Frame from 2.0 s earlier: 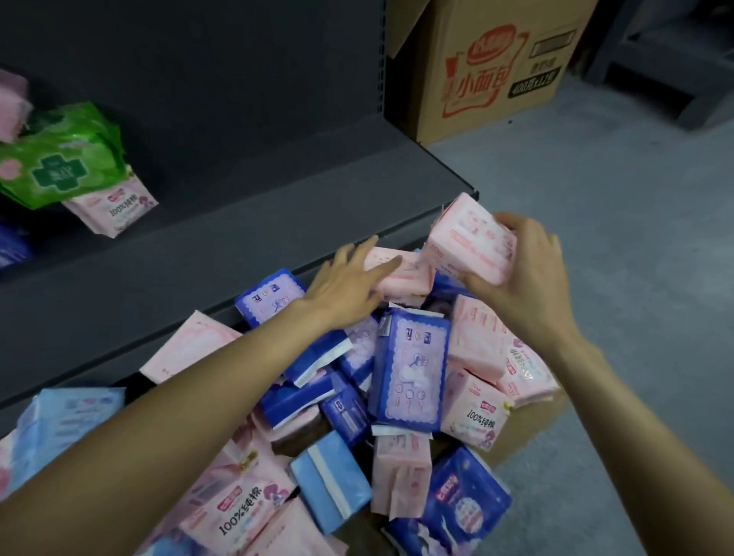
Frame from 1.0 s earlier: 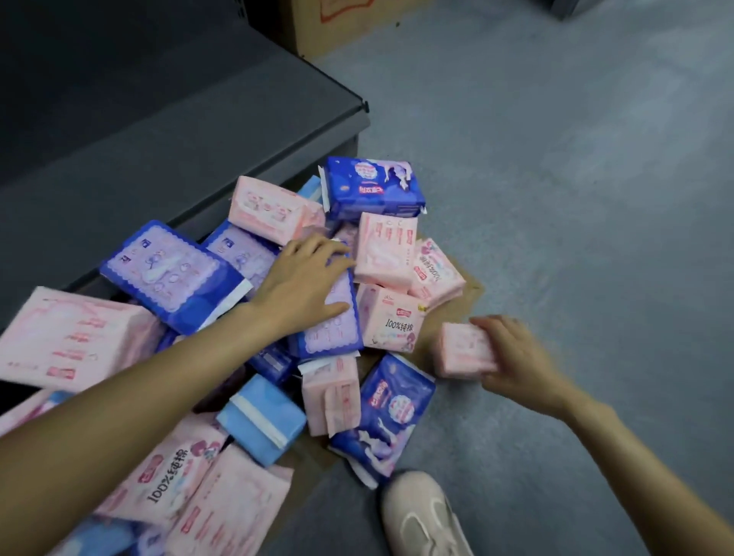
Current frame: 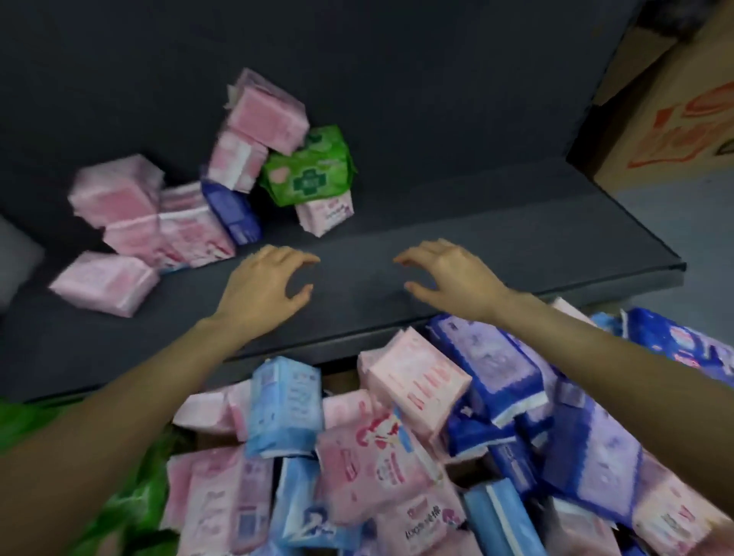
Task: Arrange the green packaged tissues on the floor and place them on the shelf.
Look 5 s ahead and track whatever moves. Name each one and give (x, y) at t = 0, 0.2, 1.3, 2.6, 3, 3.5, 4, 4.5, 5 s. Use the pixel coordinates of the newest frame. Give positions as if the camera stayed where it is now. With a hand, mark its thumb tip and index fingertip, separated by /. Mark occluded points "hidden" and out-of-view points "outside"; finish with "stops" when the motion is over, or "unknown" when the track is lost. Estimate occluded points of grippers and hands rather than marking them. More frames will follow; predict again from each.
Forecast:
pink pack with pad diagram: (235, 161) (235, 161) (262, 211) (448, 544) (455, 536) (458, 524) stops
pink pack with pad diagram: (266, 112) (266, 112) (362, 187) (564, 488) (536, 472) (547, 484) hidden hidden hidden
green tissue pack: (307, 169) (307, 169) (307, 169) (307, 169) (307, 169) (307, 169) (307, 169) (291, 158) (139, 352)
left hand: (313, 286)/(312, 266) (236, 238)/(220, 194) (280, 252)/(227, 188) outside/(466, 456) (472, 520)/(459, 475) (399, 394)/(400, 382) (249, 222)/(226, 201) (265, 178)/(256, 185) (89, 392)/(56, 393)
right hand: (406, 282)/(397, 257) (319, 227)/(311, 179) (354, 216)/(376, 121) (555, 486)/(536, 427) (539, 455)/(546, 424) (456, 348)/(444, 339) (306, 207)/(314, 159) (309, 136)/(323, 139) (186, 355)/(198, 336)

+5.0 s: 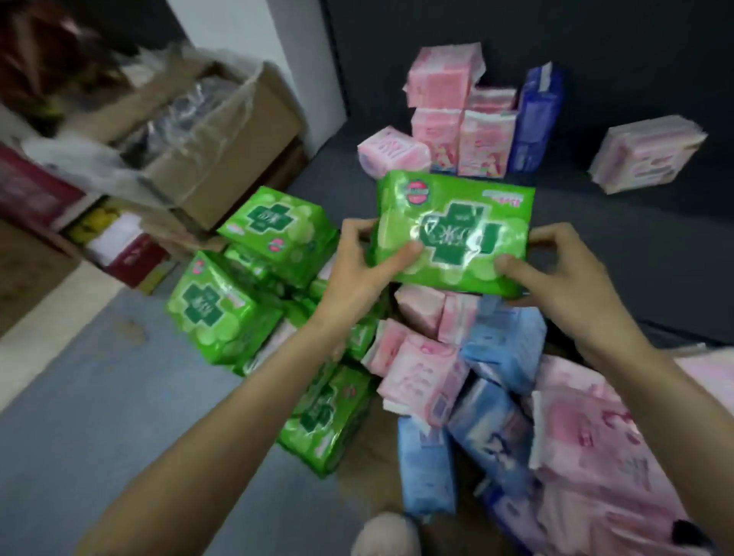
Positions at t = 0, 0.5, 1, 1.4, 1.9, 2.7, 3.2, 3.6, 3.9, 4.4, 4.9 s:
green tissue pack: (453, 233) (203, 432) (177, 443) (218, 425) (190, 445) hidden hidden hidden hidden hidden hidden
pink tissue pack: (393, 152) (393, 152) (393, 152) (393, 152) (393, 152) (388, 158) (389, 174) (442, 208) (551, 282) (579, 347) (572, 315)
pair of pink mermaid packs: (462, 142) (462, 142) (462, 142) (462, 142) (462, 142) (462, 142) (455, 152) (557, 212) outside outside outside
left hand: (416, 245)/(389, 233) (149, 427)/(169, 398) (155, 438)/(155, 422) (202, 404)/(193, 393) (265, 326)/(273, 322) (427, 158)/(410, 138) (415, 177)/(380, 135) (455, 224)/(441, 156) (565, 315)/(579, 234) (639, 324)/(614, 309) outside/(730, 357)
right hand: (494, 256)/(518, 245) (256, 430)/(265, 395) (203, 485)/(219, 414) (246, 443)/(231, 417) (321, 334)/(330, 337) (436, 144)/(440, 99) (438, 162)/(441, 123) (546, 207)/(563, 161) (725, 308)/outside outside outside

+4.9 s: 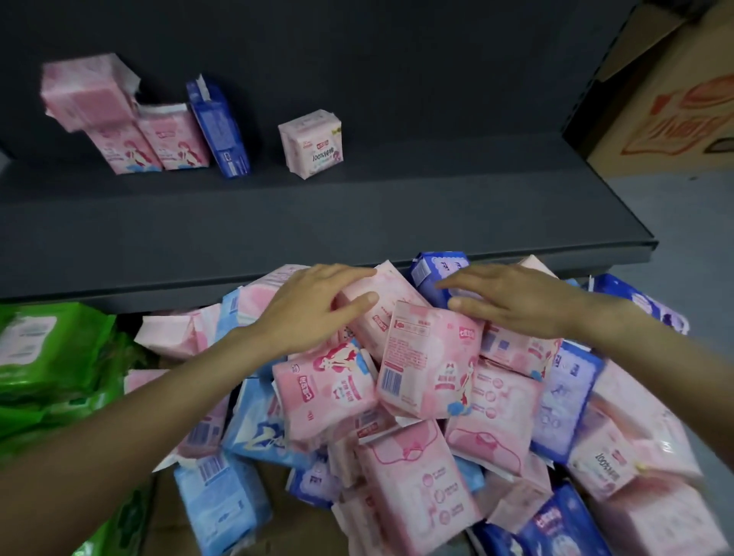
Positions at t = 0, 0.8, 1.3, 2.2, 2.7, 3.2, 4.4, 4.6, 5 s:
pale pink 100% cotton pack: (311, 143) (307, 143) (322, 161) (256, 112) (309, 174) (311, 166) (672, 289) (690, 306) (661, 355)
dark blue tissue pack: (218, 126) (218, 126) (218, 126) (218, 126) (283, 126) (288, 120) (615, 235) (622, 264) (656, 285)
pink mermaid pack: (175, 136) (175, 136) (172, 134) (180, 151) (216, 147) (238, 156) (529, 249) (540, 263) (533, 256)
left hand: (374, 294)/(376, 268) (209, 175)/(189, 140) (171, 158)/(155, 111) (175, 177)/(162, 138) (220, 150)/(200, 108) (242, 160)/(223, 117) (527, 280)/(528, 209) (548, 271)/(529, 212) (582, 345)/(593, 271)
right hand: (449, 298)/(433, 287) (324, 153)/(282, 124) (324, 155)/(305, 122) (229, 112)/(253, 91) (318, 167)/(286, 142) (335, 140)/(306, 134) (670, 320)/(666, 267) (694, 327)/(676, 280) (656, 387)/(673, 339)

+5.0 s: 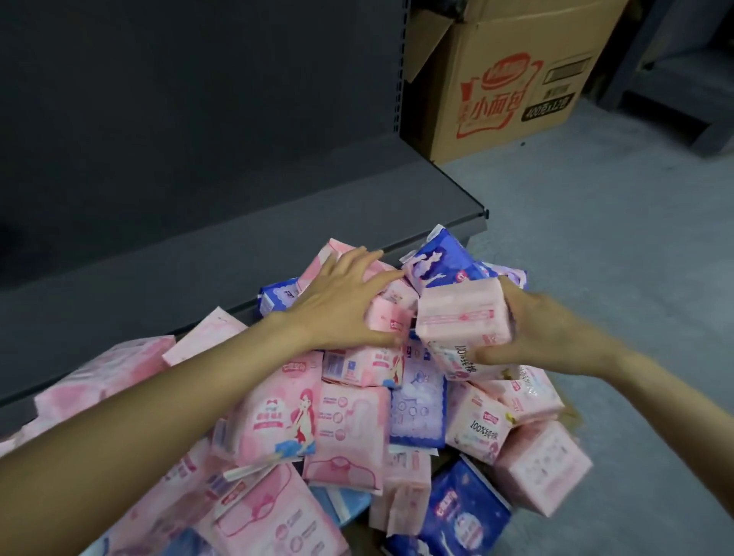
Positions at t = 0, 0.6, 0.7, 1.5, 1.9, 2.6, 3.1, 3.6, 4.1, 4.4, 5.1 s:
pale pink 100% cotton pack: (463, 327) (467, 362) (467, 411) (496, 531) stops
dark blue tissue pack: (445, 264) (464, 282) stops
pink mermaid pack: outside outside outside outside outside outside outside (7, 225) (62, 323) (142, 413) outside
left hand: (406, 337)/(405, 263) (386, 329)/(385, 276) (387, 329)/(387, 278) (394, 355)/(404, 310) (228, 320)/(235, 319) outside outside outside outside outside outside
right hand: (470, 356)/(472, 307) (483, 398)/(471, 324) (500, 442)/(460, 368) (455, 448)/(437, 417) (300, 330)/(296, 326) outside outside outside outside (51, 417)/(87, 349) outside

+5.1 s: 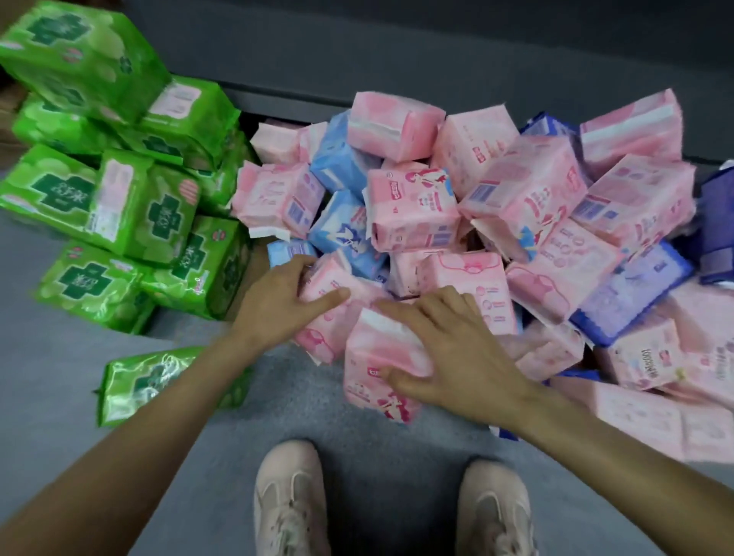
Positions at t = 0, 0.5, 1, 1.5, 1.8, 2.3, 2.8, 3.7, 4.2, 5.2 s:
pink pack with barcode: (333, 307) (364, 334) (366, 340) (366, 340) (366, 340) (366, 340) (366, 340) hidden hidden hidden
pink mermaid pack: (387, 365) (458, 388) (458, 392) (458, 392) hidden hidden hidden hidden hidden hidden
green tissue pack: (143, 209) (143, 209) (143, 209) (143, 209) (134, 206) (142, 199) (99, 182) (187, 49) outside hidden
green tissue pack: (83, 60) (83, 60) (83, 60) (83, 60) (83, 60) (83, 60) (83, 60) (88, 66) outside hidden
left hand: (350, 291)/(325, 265) (367, 320)/(348, 300) (346, 320)/(339, 296) (133, 305)/(101, 276) (139, 241)/(67, 203) (155, 230)/(101, 187) (47, 191)/(77, 185) (45, 23)/(48, 104) outside unknown
right hand: (384, 374)/(378, 304) (484, 428)/(457, 369) (467, 371)/(461, 368) (237, 276)/(216, 253) (134, 189)/(139, 145) (110, 186)/(133, 164) (60, 135)/(105, 103) (154, 32)/outside outside unknown

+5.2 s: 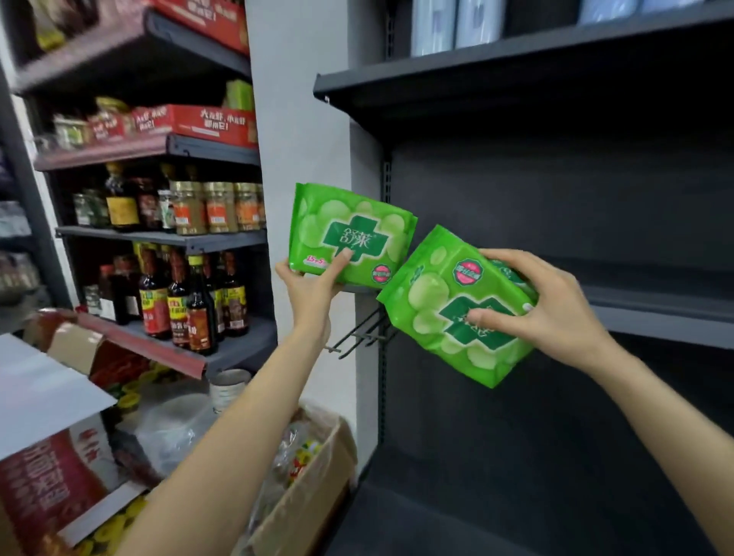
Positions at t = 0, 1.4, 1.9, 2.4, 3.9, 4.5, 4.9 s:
green tissue pack: (461, 305) (409, 241) (404, 232) (401, 228) hidden hidden hidden
left hand: (348, 256)/(308, 257) (391, 257)/(364, 198) (405, 240)/(400, 218) (387, 230)/(389, 221) outside outside outside
right hand: (468, 319)/(473, 255) (425, 237)/(435, 196) (414, 228)/(425, 200) (410, 213)/(416, 189) outside outside outside

